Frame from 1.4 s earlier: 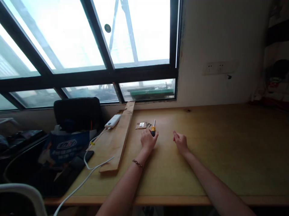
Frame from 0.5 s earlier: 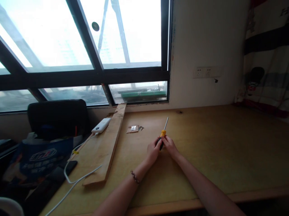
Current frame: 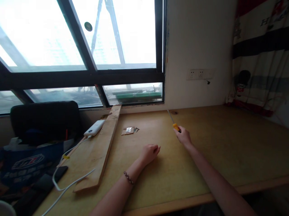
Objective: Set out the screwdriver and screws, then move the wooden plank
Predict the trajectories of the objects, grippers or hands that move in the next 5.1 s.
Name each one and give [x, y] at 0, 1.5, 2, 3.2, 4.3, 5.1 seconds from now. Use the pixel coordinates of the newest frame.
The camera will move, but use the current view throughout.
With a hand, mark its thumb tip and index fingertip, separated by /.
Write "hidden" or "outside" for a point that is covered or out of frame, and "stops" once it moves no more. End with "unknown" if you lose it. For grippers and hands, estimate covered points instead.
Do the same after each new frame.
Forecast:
yellow and black screwdriver: [177, 128] [200, 134] stops
small metal screws: [137, 129] [137, 129] [137, 129] [140, 130] [139, 134] [148, 137]
left hand: [159, 147]/[156, 154] [155, 144]/[151, 151] [154, 143]/[151, 150] [139, 133]/[143, 131] [140, 136]/[140, 135] [140, 136]/[141, 136]
right hand: [174, 129]/[175, 131] [199, 136]/[203, 137] [180, 131]/[179, 130] [163, 137]/[162, 139] stops

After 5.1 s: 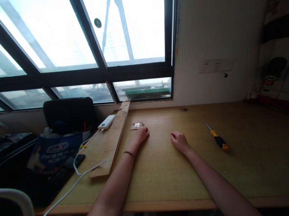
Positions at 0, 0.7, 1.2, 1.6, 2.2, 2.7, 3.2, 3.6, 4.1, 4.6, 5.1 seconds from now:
small metal screws: [156, 133] [168, 137] [168, 138] [167, 134] [171, 135] [178, 135] [199, 135] [200, 135] [202, 135] stops
left hand: [148, 132]/[149, 132] [169, 135]/[169, 136] [165, 133]/[163, 131] [168, 135]/[164, 129] [170, 137]/[171, 136] [172, 139]/[173, 138] [171, 138]/[171, 140] [171, 139]/[171, 140] [171, 138]/[171, 140] [150, 127]/[150, 126] [144, 127]/[143, 125]
right hand: [172, 135]/[170, 137] [169, 136]/[169, 136] [169, 135]/[170, 136] [169, 135]/[170, 134] [171, 133]/[171, 133] [178, 132]/[179, 134] [201, 134]/[203, 132] unknown

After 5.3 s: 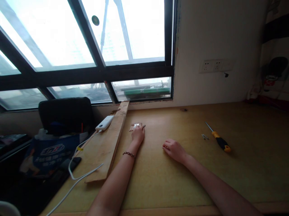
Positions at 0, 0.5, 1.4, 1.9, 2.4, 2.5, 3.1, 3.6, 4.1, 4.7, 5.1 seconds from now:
small metal screws: [144, 126] [148, 129] [145, 127] [146, 129] [170, 137] [170, 137] [169, 136] [185, 130] [199, 135] hidden hidden
left hand: [144, 128]/[143, 127] [147, 130]/[145, 129] [144, 128]/[144, 128] [145, 128]/[144, 126] [171, 136]/[167, 134] [170, 135]/[167, 133] [169, 135]/[168, 134] [170, 135]/[169, 133] [171, 136]/[170, 135] stops
right hand: [164, 147]/[164, 150] [164, 147]/[164, 150] [165, 147]/[165, 149] [165, 146]/[165, 149] [171, 136]/[169, 137] [170, 136]/[169, 136] [170, 138]/[168, 137] [188, 132]/[187, 133] [200, 135]/[202, 134] [205, 135]/[203, 134] [206, 135]/[205, 134]

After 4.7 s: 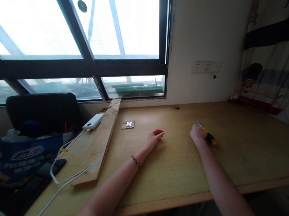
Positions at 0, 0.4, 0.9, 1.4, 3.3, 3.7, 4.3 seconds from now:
long wooden plank: [101, 139] [101, 139] [101, 139] [101, 139] hidden [117, 135] [158, 130]
left hand: [164, 133]/[164, 132] [164, 133]/[164, 133] [165, 133]/[164, 133] [164, 131]/[162, 140] unknown
right hand: [195, 131]/[194, 130] [196, 131]/[195, 130] [187, 129]/[186, 129] [164, 136]/[166, 140] [105, 169]/[102, 163] [123, 143]/[126, 140] [165, 138]/[161, 135]

